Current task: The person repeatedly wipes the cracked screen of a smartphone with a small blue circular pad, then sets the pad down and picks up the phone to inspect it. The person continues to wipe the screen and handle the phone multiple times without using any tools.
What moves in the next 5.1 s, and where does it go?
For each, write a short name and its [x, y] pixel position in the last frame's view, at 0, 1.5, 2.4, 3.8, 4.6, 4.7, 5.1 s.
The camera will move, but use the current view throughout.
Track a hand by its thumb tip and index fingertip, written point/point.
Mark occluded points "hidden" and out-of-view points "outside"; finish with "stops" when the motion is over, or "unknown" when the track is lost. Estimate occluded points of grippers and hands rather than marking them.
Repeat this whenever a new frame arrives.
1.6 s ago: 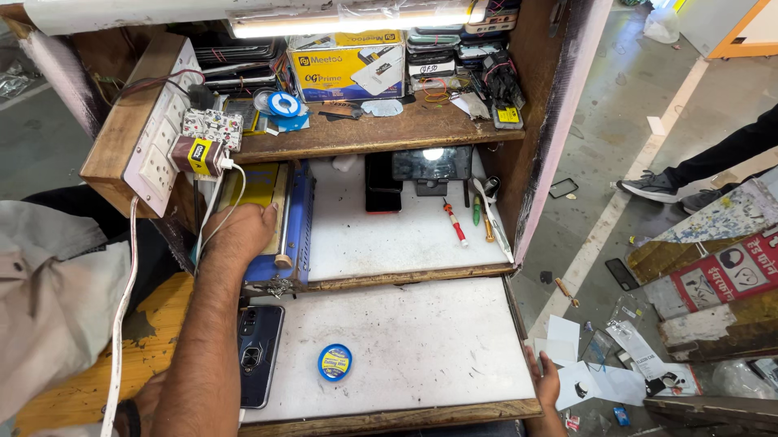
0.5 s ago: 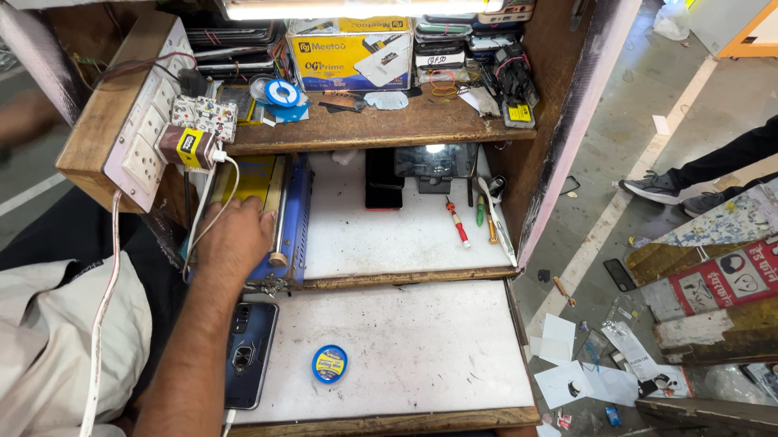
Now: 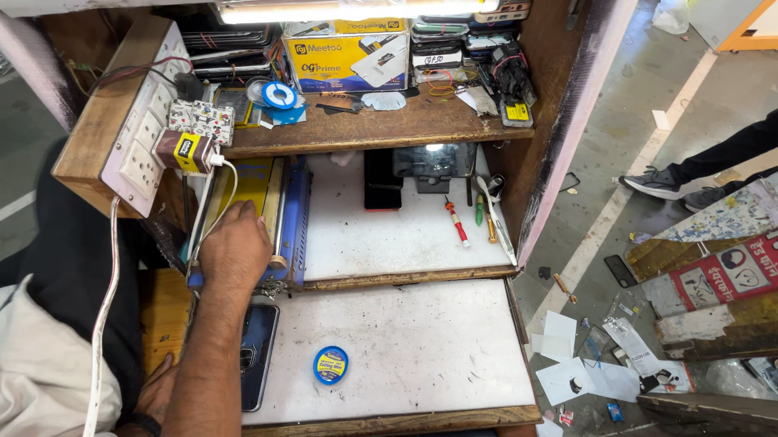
cracked smartphone screen: hidden hidden hidden [286, 186] [367, 288] [390, 309] [394, 326]
yellow perforated rubber mat: [244, 187] [244, 187] [244, 187] [241, 188] [245, 208] stops
left hand: [267, 212]/[251, 196] [261, 213]/[236, 197] [268, 203]/[234, 185] [280, 197]/[264, 193] [345, 295]/[363, 281] [367, 317]/[384, 301] [409, 353]/[402, 329]

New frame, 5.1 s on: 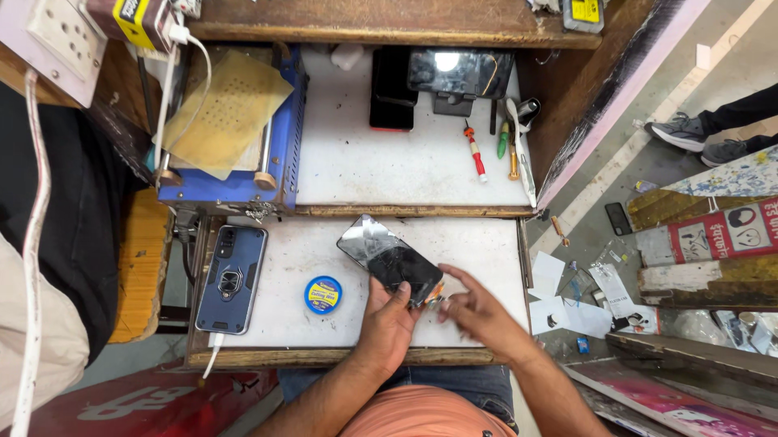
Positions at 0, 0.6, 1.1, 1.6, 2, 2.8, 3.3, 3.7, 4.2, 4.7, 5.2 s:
cracked smartphone screen: [390, 259] [406, 266] [406, 266] [406, 266] [406, 266] [406, 266] [406, 266] [398, 265] [399, 266] stops
small round blue spool with yellow label: [322, 295] [321, 295] [347, 316] [348, 292] [356, 286] [330, 268] [349, 266] [334, 246] [338, 241] [339, 243] [335, 261]
left hand: [403, 285]/[397, 260] [321, 301]/[299, 276] [353, 319]/[352, 294] [345, 293]/[345, 271] [345, 293]/[350, 273] [329, 264]/[340, 251] [371, 278]/[363, 250] [350, 262]/[360, 237] [353, 257]/[359, 235] [352, 262]/[362, 240] [363, 292]/[357, 252]
right hand: [447, 306]/[442, 271] [480, 278]/[482, 254] [380, 344]/[372, 339] [452, 268]/[441, 276] [471, 290]/[457, 300] [410, 272]/[413, 268] [434, 215]/[445, 238] [399, 240]/[397, 230] [399, 245]/[396, 234] stops

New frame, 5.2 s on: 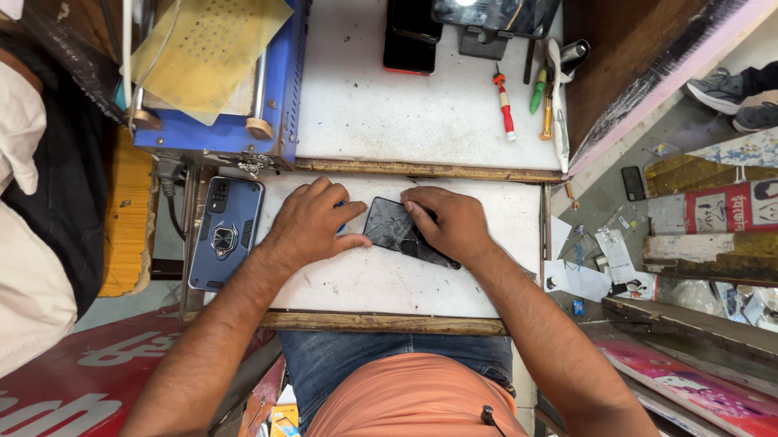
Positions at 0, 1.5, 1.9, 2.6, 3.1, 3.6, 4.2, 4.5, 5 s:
cracked smartphone screen: [410, 232] [412, 229] [413, 226] [413, 227] [412, 230] [413, 233] [428, 225] [437, 229] [416, 239]
small round blue spool with yellow label: [339, 221] [351, 238] hidden hidden hidden hidden hidden [356, 203] [351, 232]
left hand: [367, 252]/[362, 210] [373, 241]/[361, 221] [376, 237]/[366, 224] [388, 252]/[376, 244] [415, 267]/[400, 261] [438, 279]/[424, 271] [405, 248]/[389, 228] [382, 216]/[370, 202] [372, 250]/[385, 208]
right hand: [409, 206]/[406, 196] [423, 204]/[433, 203] [423, 202]/[438, 206] [425, 198]/[441, 204] [417, 205]/[431, 202] [414, 208]/[426, 201] [449, 231]/[447, 206] [468, 279]/[452, 215] [441, 259]/[430, 223]

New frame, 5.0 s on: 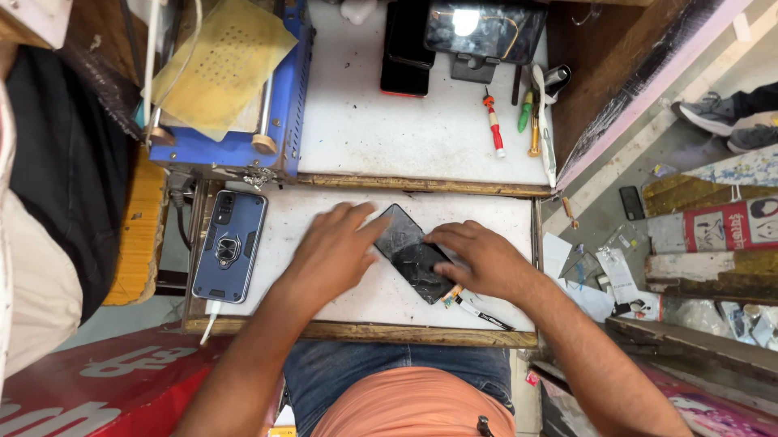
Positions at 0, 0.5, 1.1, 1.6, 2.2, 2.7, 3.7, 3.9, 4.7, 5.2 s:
cracked smartphone screen: [413, 252] [421, 257] [422, 260] [423, 258] [407, 245] [408, 245] [432, 250] [425, 249] [435, 249] [437, 252]
small round blue spool with yellow label: [348, 241] [342, 273] [342, 273] [342, 273] [362, 270] [329, 264] [277, 255] stops
left hand: [370, 263]/[383, 222] [376, 249]/[414, 216] [378, 249]/[414, 217] [385, 245]/[415, 206] [381, 294]/[377, 264] [404, 392]/[403, 373] [431, 303]/[426, 261] [418, 288]/[413, 239] [420, 296]/[410, 250] [415, 288]/[405, 248]
right hand: [438, 273]/[427, 237] [436, 236]/[450, 235] [474, 270]/[494, 279] [495, 279]/[503, 267] [409, 281]/[427, 227] [412, 278]/[431, 224] [445, 295]/[451, 290] [430, 292]/[439, 292] [455, 282]/[463, 291] [486, 328]/[491, 331]

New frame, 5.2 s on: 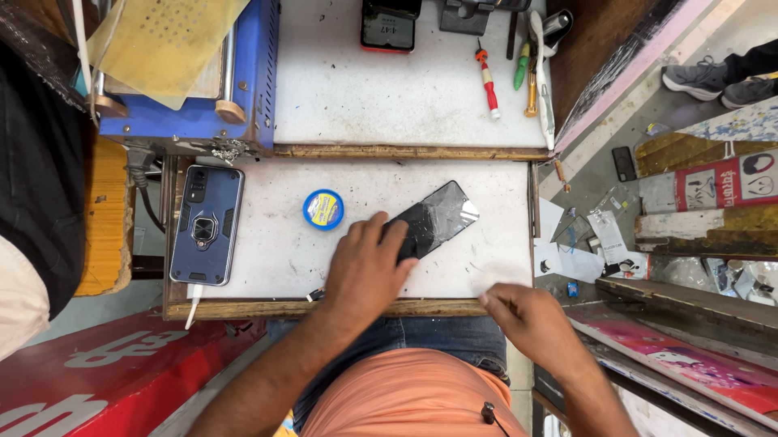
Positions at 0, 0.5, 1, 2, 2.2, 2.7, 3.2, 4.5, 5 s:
small round blue spool with yellow label: [323, 209] [318, 212] [263, 243] [292, 211] stops
left hand: [408, 261]/[397, 220] [331, 231]/[344, 209] [293, 252]/[293, 232] [426, 265]/[416, 222] [425, 262]/[410, 219] [425, 258]/[405, 212] [428, 254]/[405, 212] stops
right hand: [481, 298]/[487, 300] [414, 268]/[439, 202] [424, 257]/[442, 214] [462, 263]/[461, 247] [480, 272]/[479, 253] [495, 251]/[504, 266] [463, 222]/[476, 232] [524, 263]/[517, 264] [438, 366]/[456, 372]

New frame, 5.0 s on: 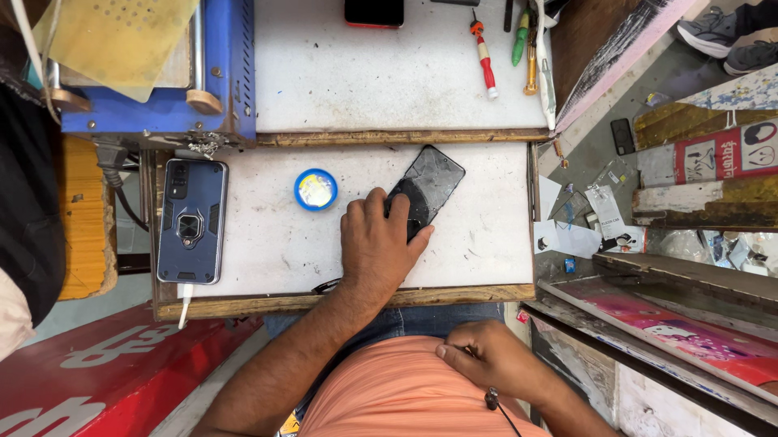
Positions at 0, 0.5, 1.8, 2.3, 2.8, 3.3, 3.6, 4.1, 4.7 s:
cracked smartphone screen: [422, 194] [417, 194] [399, 189] [397, 188] [396, 186] [398, 186] [421, 194] [427, 197] [415, 207]
small round blue spool with yellow label: [315, 189] [320, 184] [427, 319] [476, 347] [458, 338] [440, 329] [200, 333] [102, 336] [50, 285]
left hand: [428, 235]/[401, 201] [337, 201]/[345, 176] [437, 325]/[431, 301] [486, 363]/[489, 349] [541, 412]/[522, 415] [440, 350]/[452, 336] [227, 316]/[201, 276] [102, 331]/[75, 315] [36, 285]/outside
right hand: [438, 351]/[457, 356] [374, 265]/[372, 218] [420, 223]/[444, 189] [417, 222]/[442, 194] [413, 218]/[441, 194] [410, 231]/[440, 182] [435, 222]/[465, 182] [451, 222]/[487, 220] [489, 219]/[480, 235]

